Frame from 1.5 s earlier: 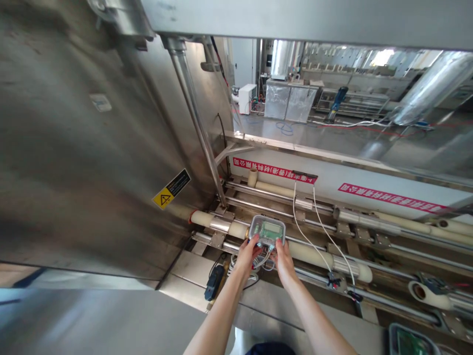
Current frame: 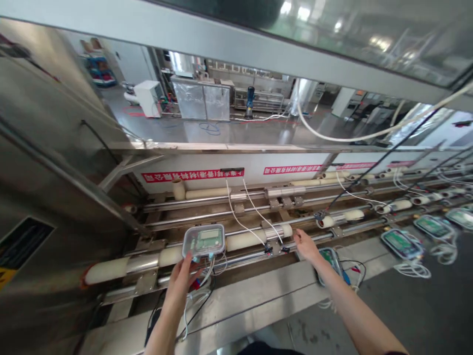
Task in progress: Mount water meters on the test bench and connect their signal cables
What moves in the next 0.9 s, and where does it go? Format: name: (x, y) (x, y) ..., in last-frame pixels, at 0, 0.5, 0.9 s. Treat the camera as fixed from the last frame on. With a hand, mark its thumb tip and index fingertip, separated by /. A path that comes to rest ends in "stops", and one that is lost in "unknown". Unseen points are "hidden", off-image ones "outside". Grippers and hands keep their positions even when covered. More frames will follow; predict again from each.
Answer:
left hand: (190, 257)/(193, 257) (265, 296)/(255, 293) (330, 287)/(323, 288)
right hand: (298, 236)/(297, 231) (330, 245)/(336, 246) (329, 240)/(335, 245)

